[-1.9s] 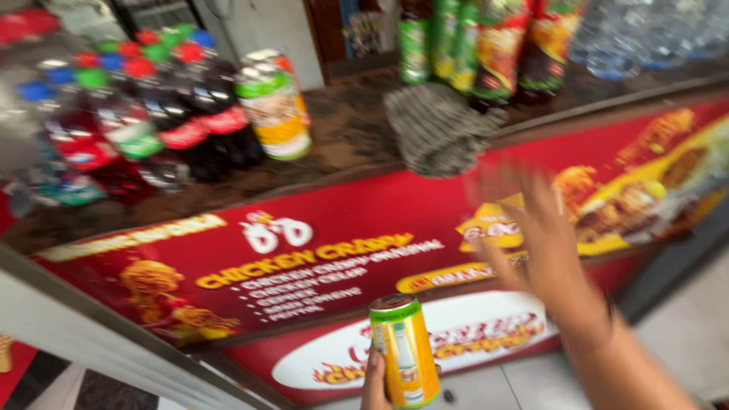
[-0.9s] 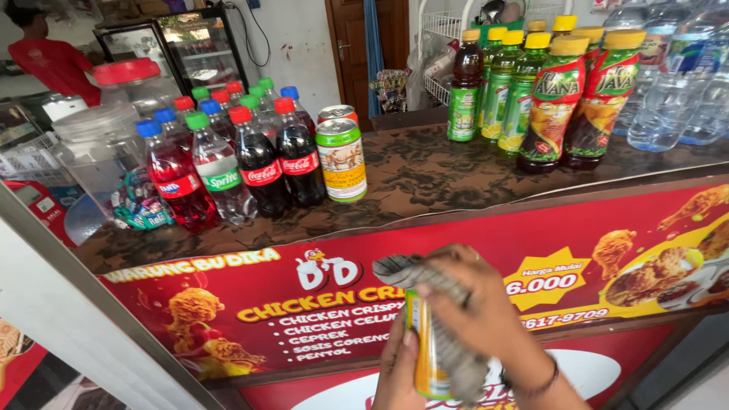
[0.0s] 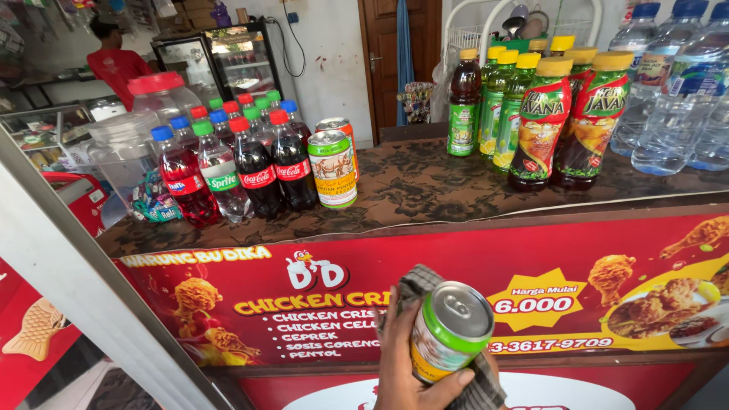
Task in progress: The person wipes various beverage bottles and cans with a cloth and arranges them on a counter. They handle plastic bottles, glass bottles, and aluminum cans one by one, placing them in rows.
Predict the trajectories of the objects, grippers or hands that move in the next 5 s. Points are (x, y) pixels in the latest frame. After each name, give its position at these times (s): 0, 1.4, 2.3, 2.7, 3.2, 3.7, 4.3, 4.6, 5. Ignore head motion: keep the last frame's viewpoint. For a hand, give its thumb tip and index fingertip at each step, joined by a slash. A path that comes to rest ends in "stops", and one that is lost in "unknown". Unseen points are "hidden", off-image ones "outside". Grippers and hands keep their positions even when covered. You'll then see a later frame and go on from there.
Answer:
green and yellow can: (449, 331) (371, 149) (373, 143) (368, 145) (339, 124) stops
gray checkered cloth: (439, 298) (439, 161) stops
left hand: (468, 369)/(415, 299) (374, 247)/(363, 208) (386, 251)/(376, 217) (382, 250)/(374, 217) (396, 257)/(387, 219) unknown
right hand: (470, 317)/(451, 297) (366, 159)/(380, 115) (374, 165)/(391, 126) (374, 166)/(398, 117) (394, 265)/(411, 222) outside outside outside outside

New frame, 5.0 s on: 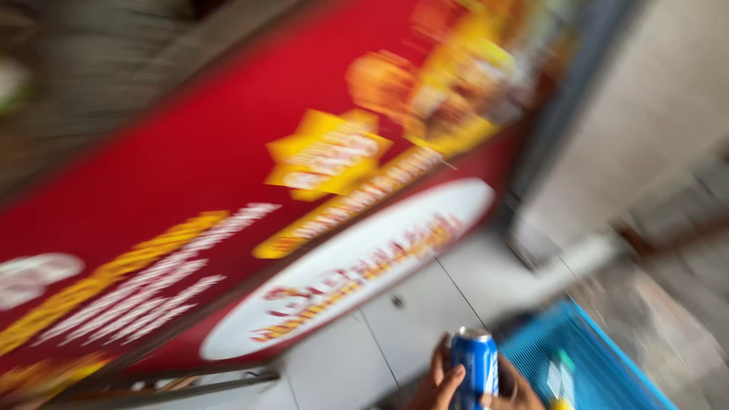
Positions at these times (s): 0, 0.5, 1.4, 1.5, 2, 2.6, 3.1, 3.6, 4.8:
gray checkered cloth: outside outside outside outside (117, 256) outside outside stops
blue Pocari Sweat can: (473, 368) (198, 323) outside outside outside outside outside outside outside
left hand: (457, 367)/(444, 335) (187, 304)/(240, 268) (93, 316)/(132, 256) (84, 338)/(113, 263) (34, 384)/outside outside outside outside (119, 198)/(29, 144)
right hand: (482, 392)/(485, 350) (118, 88)/(95, 22) outside/(14, 284) (30, 270)/(67, 237) (186, 277)/(200, 234) outside outside outside (187, 261)/(188, 200)

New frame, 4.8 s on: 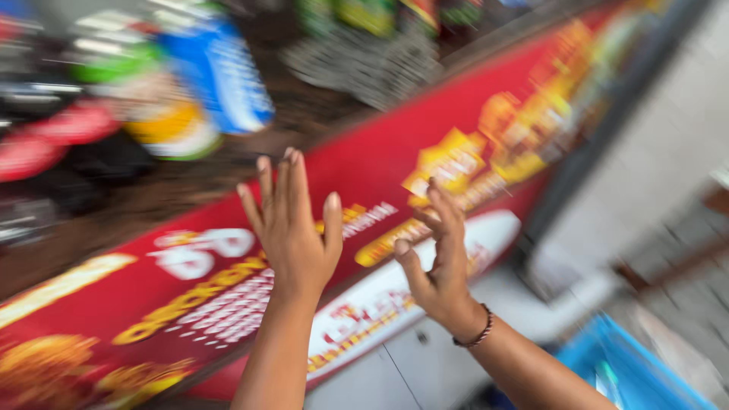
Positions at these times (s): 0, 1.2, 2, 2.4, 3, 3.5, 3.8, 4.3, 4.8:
gray checkered cloth: (364, 63) (364, 63) (364, 63) (247, 33) (300, 320) (346, 281) (363, 269) (423, 351) (397, 296)
clear bottle with teal cap and yellow label: hidden (588, 398) (409, 321) (304, 330) (289, 222) (396, 340) (401, 335) (351, 285) (462, 314)
left hand: (334, 201)/(295, 159) outside/(553, 398) (414, 341)/(393, 311) (285, 362)/(290, 306) (310, 328)/(315, 277) (365, 359)/(376, 306) (363, 348)/(398, 316) (352, 339)/(345, 294) (492, 332)/(412, 302)
right hand: (400, 239)/(432, 189) outside/(599, 402) (460, 335)/(450, 301) (259, 60)/(258, 19) (348, 369)/(329, 341) (340, 277)/(325, 257) (377, 250)/(348, 245) (431, 390)/(408, 348) (453, 308)/(427, 293)

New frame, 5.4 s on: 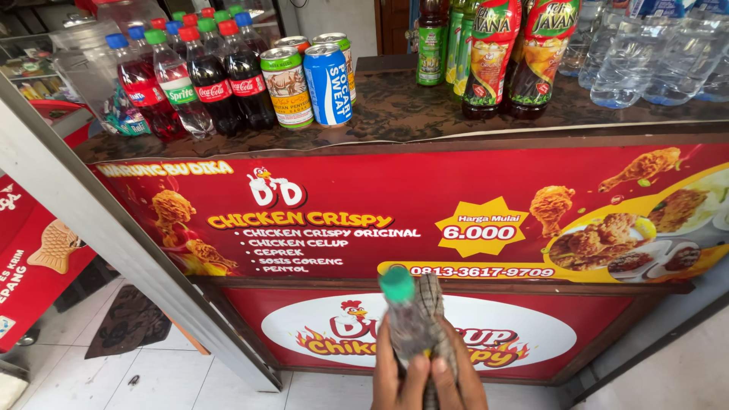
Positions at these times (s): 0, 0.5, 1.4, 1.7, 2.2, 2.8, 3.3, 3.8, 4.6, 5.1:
gray checkered cloth: (435, 319) (433, 322) (392, 187) (397, 155) (415, 149) (411, 171) (431, 130) (459, 146) (464, 150) (467, 157)
clear bottle with teal cap and yellow label: (408, 321) (381, 320) (374, 199) (371, 174) (396, 145) (401, 119) (434, 6) (450, 45) (452, 77) (449, 81)
left hand: (419, 351)/(393, 307) (370, 335)/(372, 289) (336, 163)/(373, 160) (324, 120)/(365, 120) (358, 73)/(387, 76) (341, 90)/(379, 97) (382, 81)/(384, 73) (404, 125)/(422, 106) (404, 131)/(424, 117) (405, 138)/(425, 124)
right hand: (442, 356)/(440, 324) (445, 335)/(442, 308) (378, 174)/(391, 153) (376, 128)/(387, 107) (392, 47)/(406, 5) outside outside outside (446, 13)/outside (445, 18)/outside

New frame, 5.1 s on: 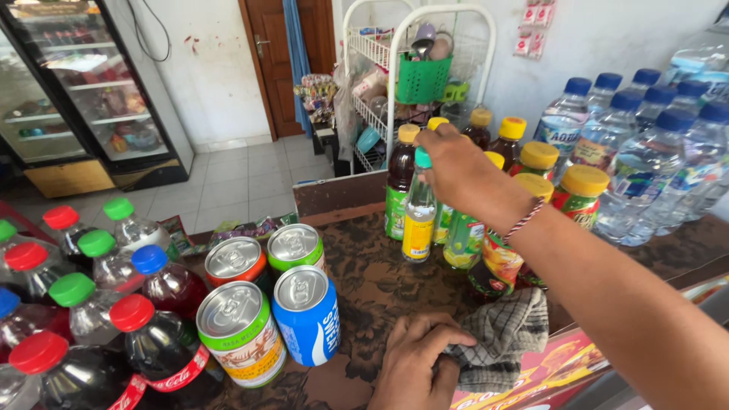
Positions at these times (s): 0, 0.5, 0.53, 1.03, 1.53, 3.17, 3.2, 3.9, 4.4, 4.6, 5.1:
gray checkered cloth: (503, 339) (513, 340) (511, 340) (456, 336) (569, 358) hidden hidden hidden hidden hidden hidden
clear bottle with teal cap and yellow label: (419, 210) (431, 202) (429, 195) stops
water bottle with blue cap: (642, 179) (642, 179) (642, 179) (642, 179) (642, 179) outside outside outside outside outside outside
left hand: (442, 362)/(465, 342) (448, 360)/(471, 337) (449, 359)/(472, 335) (431, 325)/(434, 301) (521, 346)/(515, 319) unknown
right hand: (424, 178)/(420, 143) (432, 175)/(429, 122) (430, 179)/(429, 121) (458, 310)/(468, 260) (641, 262)/(652, 232) outside outside outside outside outside outside

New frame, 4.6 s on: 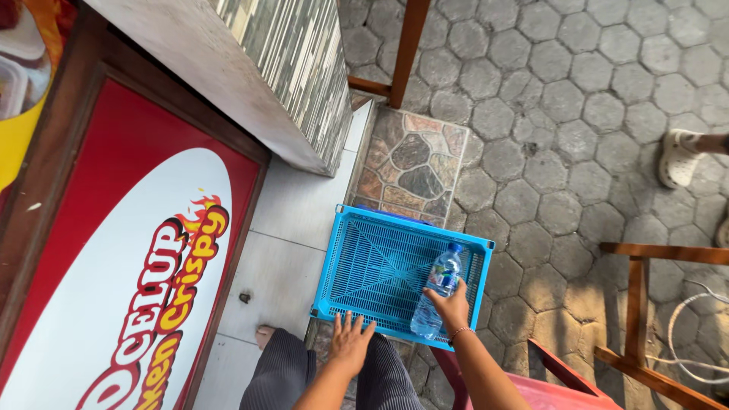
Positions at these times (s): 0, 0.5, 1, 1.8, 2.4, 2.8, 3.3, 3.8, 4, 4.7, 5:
water bottle with blue cap: (437, 289) (436, 282) (428, 309) (428, 309) (428, 309) (428, 309) (428, 309) (428, 309) (428, 309) (428, 309) hidden
water bottle with blue cap: outside outside outside outside hidden hidden (287, 157) (394, 297) (406, 303) (419, 292) hidden
left hand: (361, 340)/(375, 318) (344, 338)/(355, 312) (348, 345)/(338, 312) unknown
right hand: (425, 290)/(460, 277) (423, 284)/(467, 265) (399, 273)/(434, 242) unknown

